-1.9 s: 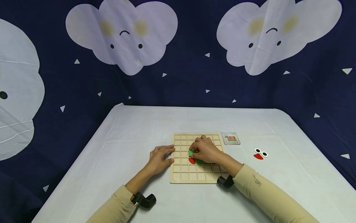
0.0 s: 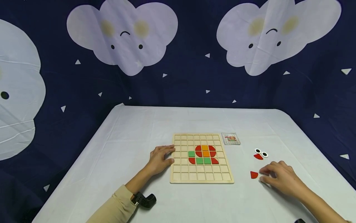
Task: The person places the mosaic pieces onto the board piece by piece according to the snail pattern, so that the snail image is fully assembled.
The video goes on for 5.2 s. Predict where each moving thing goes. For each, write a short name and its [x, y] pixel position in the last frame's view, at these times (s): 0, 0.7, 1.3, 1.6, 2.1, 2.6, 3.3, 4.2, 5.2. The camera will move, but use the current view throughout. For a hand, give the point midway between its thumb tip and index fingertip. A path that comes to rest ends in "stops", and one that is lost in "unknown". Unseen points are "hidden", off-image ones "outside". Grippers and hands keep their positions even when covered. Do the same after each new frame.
red quarter-circle tile: [254, 175] [249, 175] [244, 172] [229, 163] [205, 151] [193, 147] stops
right hand: [260, 177] [249, 177] [244, 174] [229, 164] [204, 152] [192, 148] [190, 148] [212, 146] [261, 159]

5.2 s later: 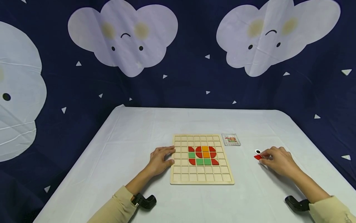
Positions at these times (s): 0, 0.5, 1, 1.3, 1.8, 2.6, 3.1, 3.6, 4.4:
red quarter-circle tile: [258, 157] [252, 160] [250, 160] [248, 160] [245, 159] [206, 148] [186, 147] [184, 149] [185, 149]
right hand: [261, 160] [254, 163] [256, 159] [252, 160] [247, 160] [208, 149] [188, 148] [186, 150] [218, 145]

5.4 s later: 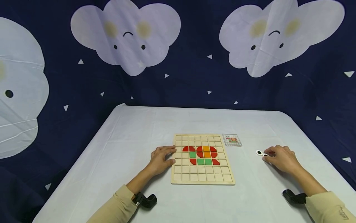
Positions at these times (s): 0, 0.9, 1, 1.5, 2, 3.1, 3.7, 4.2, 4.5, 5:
round eye piece: [266, 155] [232, 146] [223, 144] [195, 141] [191, 142] [191, 143] [191, 143] [191, 143] [191, 143] hidden
round eye piece: [259, 152] [259, 152] [259, 152] [259, 152] [259, 152] hidden [259, 152] [233, 143] [208, 139] hidden
right hand: [265, 156] [231, 147] [222, 145] [194, 142] [190, 143] [254, 149] [259, 153] [234, 144] [209, 141] unknown

